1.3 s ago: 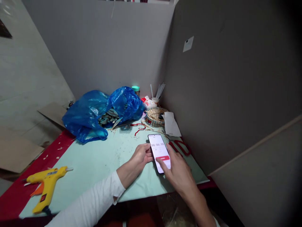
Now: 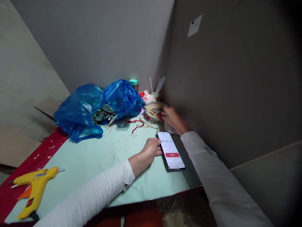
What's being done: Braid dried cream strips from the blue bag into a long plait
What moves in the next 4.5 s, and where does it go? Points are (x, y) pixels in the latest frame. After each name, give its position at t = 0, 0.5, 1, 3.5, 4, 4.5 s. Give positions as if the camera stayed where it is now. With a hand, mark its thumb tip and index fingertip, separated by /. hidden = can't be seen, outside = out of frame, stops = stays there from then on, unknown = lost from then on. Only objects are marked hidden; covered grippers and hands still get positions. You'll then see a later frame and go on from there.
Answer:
black smartphone: (170, 150) (167, 151) (167, 152) (177, 150) stops
right hand: (163, 115)/(164, 114) (177, 115)/(171, 110) (190, 127)/(184, 120) unknown

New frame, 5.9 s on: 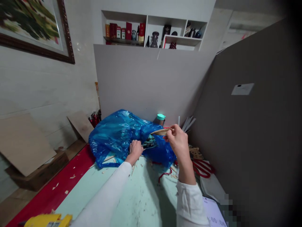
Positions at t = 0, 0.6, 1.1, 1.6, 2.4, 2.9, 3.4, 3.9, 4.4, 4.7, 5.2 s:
blue plastic bag: (130, 136) (130, 140) (130, 140) (130, 140) (130, 140) (131, 137) (135, 132) (137, 134) stops
folded dried cream husk: (161, 132) (144, 157) (137, 169) (140, 167) (137, 168) (128, 155) (122, 147) (121, 151) (121, 149) (121, 148) (123, 159)
left hand: (143, 146)/(141, 142) (148, 159)/(147, 153) (138, 163)/(136, 169) (140, 163)/(139, 161) (132, 159)/(131, 158) unknown
right hand: (169, 131)/(166, 130) (157, 160)/(156, 163) (147, 174)/(145, 180) (149, 172)/(149, 182) (149, 171)/(149, 179) (150, 133)/(150, 121) (155, 113)/(152, 115) (148, 131)/(148, 125) (151, 137)/(147, 131) (142, 144)/(140, 140) (134, 135)/(135, 131)

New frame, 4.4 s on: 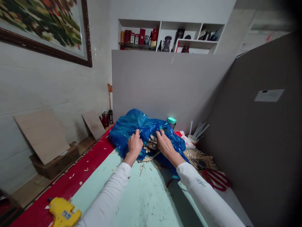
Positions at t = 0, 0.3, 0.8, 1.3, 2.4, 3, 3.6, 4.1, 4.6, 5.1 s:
folded dried cream husk: (131, 149) (131, 147) (132, 158) (133, 159) (128, 156) (130, 153) (135, 152) (144, 153) hidden hidden
left hand: (141, 138)/(141, 131) (128, 128)/(129, 127) (131, 137)/(132, 137) (130, 137)/(128, 136) (119, 137)/(122, 137) (125, 132)/(126, 132) (138, 140)/(138, 140) (145, 135)/(143, 134) unknown
right hand: (161, 139)/(156, 133) (151, 146)/(149, 142) (143, 137)/(144, 132) (145, 137)/(147, 133) (130, 137)/(131, 133) (160, 129)/(159, 132) (166, 142)/(166, 140) (158, 140)/(159, 136) (158, 142)/(159, 138) (158, 142)/(161, 138)

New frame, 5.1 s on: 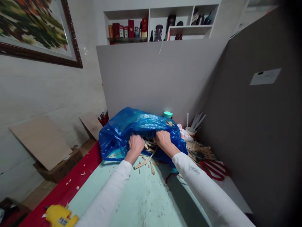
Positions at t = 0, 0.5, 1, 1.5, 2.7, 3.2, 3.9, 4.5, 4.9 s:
long dried cream husk: hidden hidden hidden hidden hidden (167, 133) (154, 138) (154, 164) (169, 176)
left hand: (143, 138)/(140, 137) (151, 130)/(147, 121) (149, 132)/(149, 125) (150, 132)/(149, 125) (153, 131)/(149, 125) (152, 129)/(148, 124) (154, 135)/(154, 132) (148, 166)/(150, 166) (161, 172)/(162, 174)
right hand: (155, 138)/(157, 134) (157, 137)/(159, 134) (159, 133)/(159, 134) (165, 133)/(164, 134) (164, 132)/(166, 136) (171, 134)/(173, 141) (168, 156)/(172, 163) outside outside

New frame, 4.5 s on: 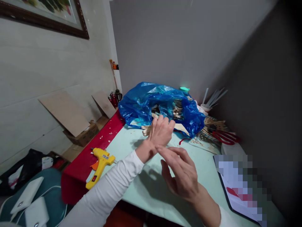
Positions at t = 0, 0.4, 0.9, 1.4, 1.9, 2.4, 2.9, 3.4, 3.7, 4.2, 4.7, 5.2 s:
long dried cream husk: (175, 125) (187, 134) (185, 136) (178, 134) (180, 135) (181, 134) (187, 136) (188, 138) (186, 137) (188, 136) (184, 129) (188, 125)
left hand: (169, 126)/(170, 127) (180, 131)/(180, 134) (182, 134)/(184, 138) (185, 132)/(186, 132) (185, 133)/(184, 136) (186, 134)/(185, 136) (188, 139)/(185, 134) (189, 139)/(185, 142) (189, 137)/(185, 140) (186, 135)/(183, 136) (194, 144)/(191, 140) (184, 132)/(180, 139)
right hand: (167, 164)/(159, 150) (178, 164)/(173, 153) (157, 173)/(147, 162) (173, 146)/(174, 146) (184, 144)/(182, 144) (189, 141)/(185, 144) (194, 140)/(190, 140) (186, 142)/(182, 138) (186, 142)/(185, 143) (199, 138)/(196, 140) (191, 140)/(188, 135) (194, 141)/(192, 131)

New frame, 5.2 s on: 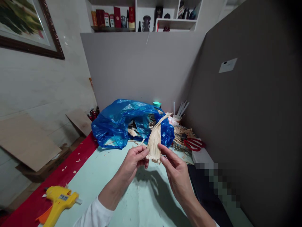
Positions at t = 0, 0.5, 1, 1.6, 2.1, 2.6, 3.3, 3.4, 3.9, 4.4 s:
long dried cream husk: (155, 140) (150, 140) (145, 140) (156, 136) (147, 149) (157, 157) (147, 152) (143, 153) (128, 134) (124, 133)
narrow dried cream strip: hidden hidden hidden hidden hidden hidden (167, 153) (172, 155) (148, 161) (142, 162)
left hand: (150, 149)/(149, 156) (153, 150)/(152, 152) (153, 155)/(155, 154) (148, 147)/(148, 146) (148, 148)/(146, 150) (154, 153)/(153, 156) (149, 150)/(147, 151) (147, 148)/(143, 149) (129, 138)/(126, 141) (124, 137)/(125, 141)
right hand: (161, 156)/(159, 145) (155, 158)/(155, 146) (159, 156)/(160, 151) (154, 159)/(154, 157) (151, 161)/(153, 161) (159, 156)/(156, 153) (166, 152)/(167, 154) (169, 150)/(171, 153) (153, 162)/(152, 171) (149, 164)/(146, 168)

